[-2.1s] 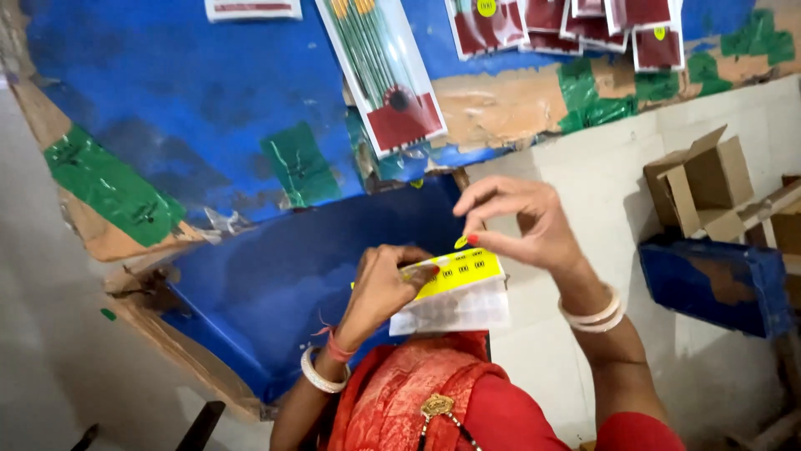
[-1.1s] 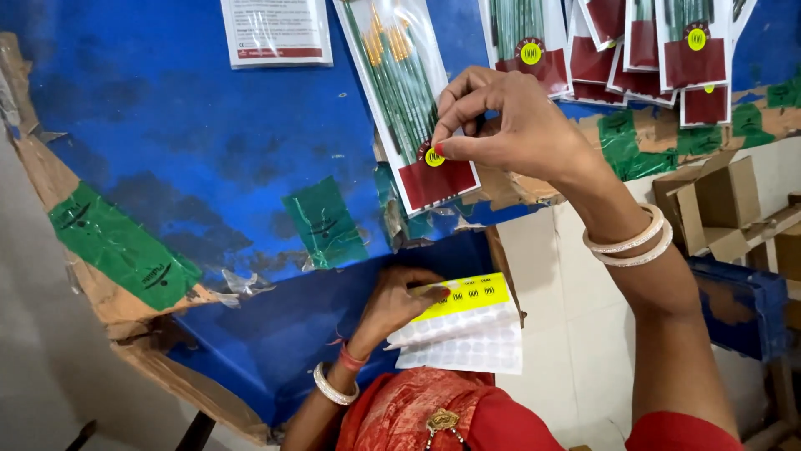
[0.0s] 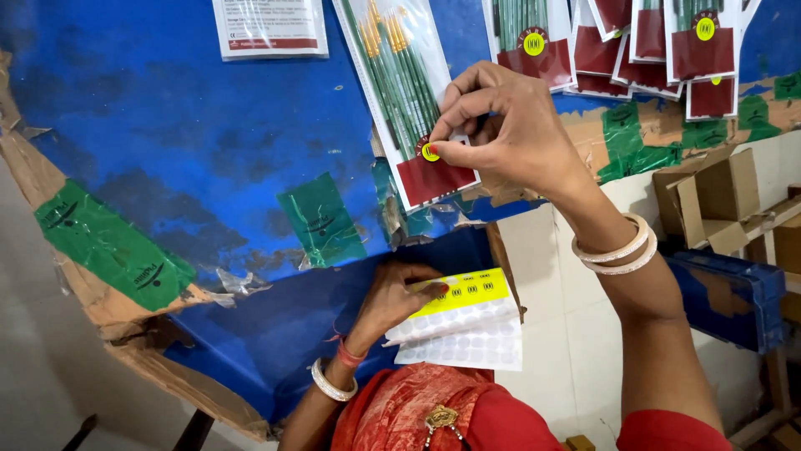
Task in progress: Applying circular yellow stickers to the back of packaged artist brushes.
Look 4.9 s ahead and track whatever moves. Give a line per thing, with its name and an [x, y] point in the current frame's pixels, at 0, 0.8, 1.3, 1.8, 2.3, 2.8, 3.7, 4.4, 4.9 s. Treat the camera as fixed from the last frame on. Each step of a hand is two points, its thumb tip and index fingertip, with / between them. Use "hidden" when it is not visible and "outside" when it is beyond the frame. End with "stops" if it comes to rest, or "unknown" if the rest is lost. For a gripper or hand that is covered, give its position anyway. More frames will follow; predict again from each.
yellow sticker sheet: [459, 317] [459, 320] [447, 319] [447, 318] [450, 327] [464, 322] [451, 342] [438, 353] [435, 347]
pack of green brushes: [404, 95] [404, 95] [392, 44] [490, 21] [564, 12] stops
pack of green brushes: [270, 25] [270, 25] [270, 25] [270, 25] [270, 25] outside [398, 143] stops
round yellow sticker: [429, 152] [426, 152] [421, 136] [525, 99] outside stops
left hand: [443, 287]/[440, 279] [444, 290]/[442, 285] [436, 282]/[434, 278] [435, 285]/[434, 280] [438, 291]/[437, 288] [445, 285]/[445, 282] [456, 326]/[453, 312] [445, 326]/[449, 310] [449, 313]/[448, 299]
right hand: [434, 148]/[438, 136] [425, 227]/[430, 153] [411, 148]/[484, 61] [569, 113]/[567, 102] [322, 40]/outside [325, 55]/outside [488, 309]/[481, 287] [473, 324]/[475, 327] [486, 301]/[485, 295]

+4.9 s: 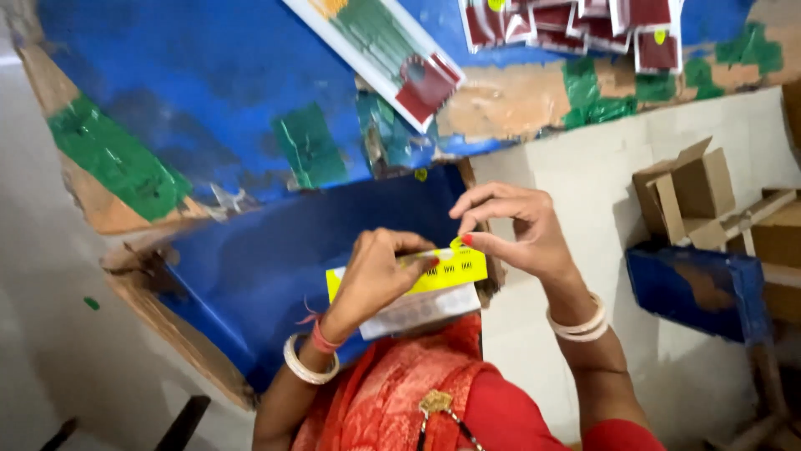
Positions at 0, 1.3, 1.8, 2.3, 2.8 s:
yellow sticker sheet: [419, 291] [409, 272] stops
round yellow sticker: [458, 243] [407, 56] [407, 56] [405, 57] [398, 48]
left hand: [433, 256]/[432, 246] [425, 242]/[422, 241] [426, 241]/[422, 238] [424, 242]/[421, 240] [419, 241]/[418, 238]
right hand: [468, 237]/[466, 230] [411, 56]/[408, 49] [412, 59]/[408, 50] [415, 60]/[409, 49] [428, 19]/outside

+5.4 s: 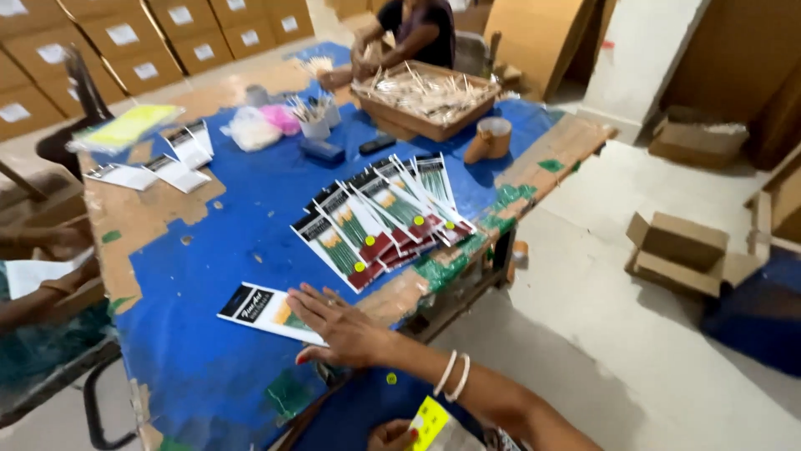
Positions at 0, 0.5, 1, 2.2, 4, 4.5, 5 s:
yellow sticker sheet: [441, 428] [442, 449] outside outside [188, 245] [193, 261] [73, 180]
pack of green brushes: [283, 314] [288, 312] [304, 255] [360, 241] stops
round yellow sticker: hidden hidden [347, 280] [364, 265] stops
left hand: [416, 433]/[420, 427] [418, 436]/[423, 432] [420, 424]/[423, 419] outside unknown
right hand: [302, 361]/[296, 297] [318, 349]/[322, 299] [335, 296]/[339, 250] [387, 419]/[381, 382] [223, 220]/[207, 217] [227, 239]/[213, 237] [297, 252]/[288, 231]

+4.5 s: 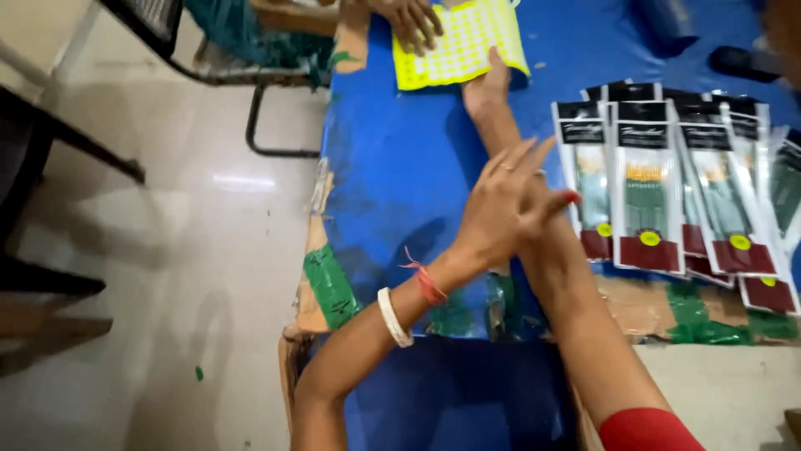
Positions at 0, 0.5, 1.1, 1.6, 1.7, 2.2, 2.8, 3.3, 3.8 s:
yellow sticker sheet: [458, 43] outside stops
pack of green brushes: [647, 188] [647, 188] [650, 165] [650, 152] [647, 155] [633, 178] [647, 168] hidden hidden
round yellow sticker: [650, 238] [650, 238] [644, 225] [634, 229] [631, 230] [621, 234] [612, 236] [601, 214] hidden
stack of brush packs: [676, 190] [676, 190] [684, 178] [677, 172] [674, 173] [660, 188] [675, 172] [781, 77] [588, 46]
left hand: [566, 198]/[558, 159] [536, 158]/[535, 133] [668, 199]/[608, 178] [682, 197]/[617, 150] [676, 187]/[607, 143] [663, 186]/[620, 181] [674, 183]/[641, 161] [677, 173]/[658, 60] [550, 98]/[528, 56]
right hand: [495, 42]/[483, 27] [575, 131]/[587, 95] [749, 175]/[757, 204] [706, 176]/[715, 198] [697, 176]/[709, 197] [692, 173]/[692, 180] [684, 187]/[679, 178] [661, 179]/[691, 137] [529, 105]/[533, 83]

